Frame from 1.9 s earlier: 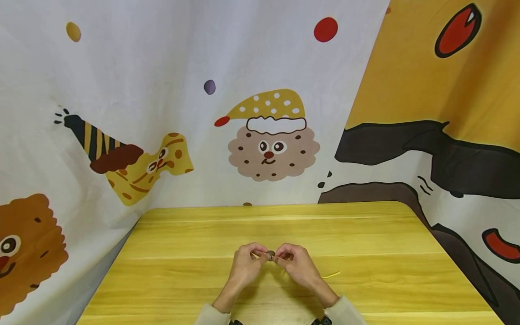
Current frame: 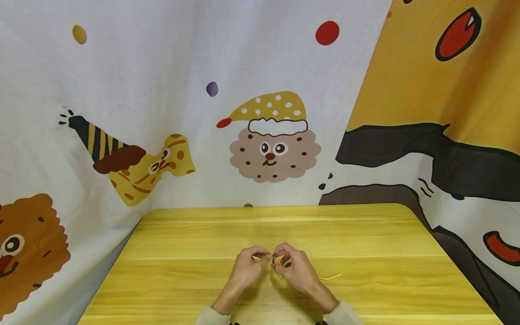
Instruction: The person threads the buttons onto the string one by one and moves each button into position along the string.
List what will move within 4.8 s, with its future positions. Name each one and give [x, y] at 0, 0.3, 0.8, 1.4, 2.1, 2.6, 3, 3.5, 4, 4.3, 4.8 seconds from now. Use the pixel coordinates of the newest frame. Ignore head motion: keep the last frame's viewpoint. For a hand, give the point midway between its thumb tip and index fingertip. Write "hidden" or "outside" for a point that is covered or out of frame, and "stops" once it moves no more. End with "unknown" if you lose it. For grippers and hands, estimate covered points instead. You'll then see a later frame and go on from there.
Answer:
round gray-brown button: [274, 258] [274, 259] [274, 259] [274, 260] [275, 261] [276, 261] [277, 261] [279, 262] [281, 264] stops
left hand: [272, 257] [273, 260] [272, 260] [271, 260] [269, 259] [268, 257] [265, 256] [262, 257] [260, 257] [258, 257] [252, 260]
right hand: [274, 262] [274, 264] [274, 263] [274, 264] [275, 266] [276, 264] [277, 265] [279, 265] [282, 268] stops

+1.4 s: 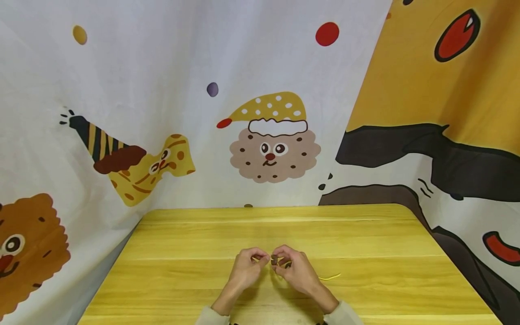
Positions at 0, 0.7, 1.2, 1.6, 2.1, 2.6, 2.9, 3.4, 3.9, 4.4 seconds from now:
round gray-brown button: [274, 260] [275, 261] [276, 261] [277, 261] [279, 262] [281, 264] [282, 265] stops
left hand: [271, 260] [269, 259] [268, 257] [265, 257] [262, 257] [261, 257] [258, 257] [252, 260] [248, 265] [248, 267]
right hand: [274, 264] [275, 266] [276, 264] [277, 265] [279, 265] [282, 268] [283, 269] [281, 271] stops

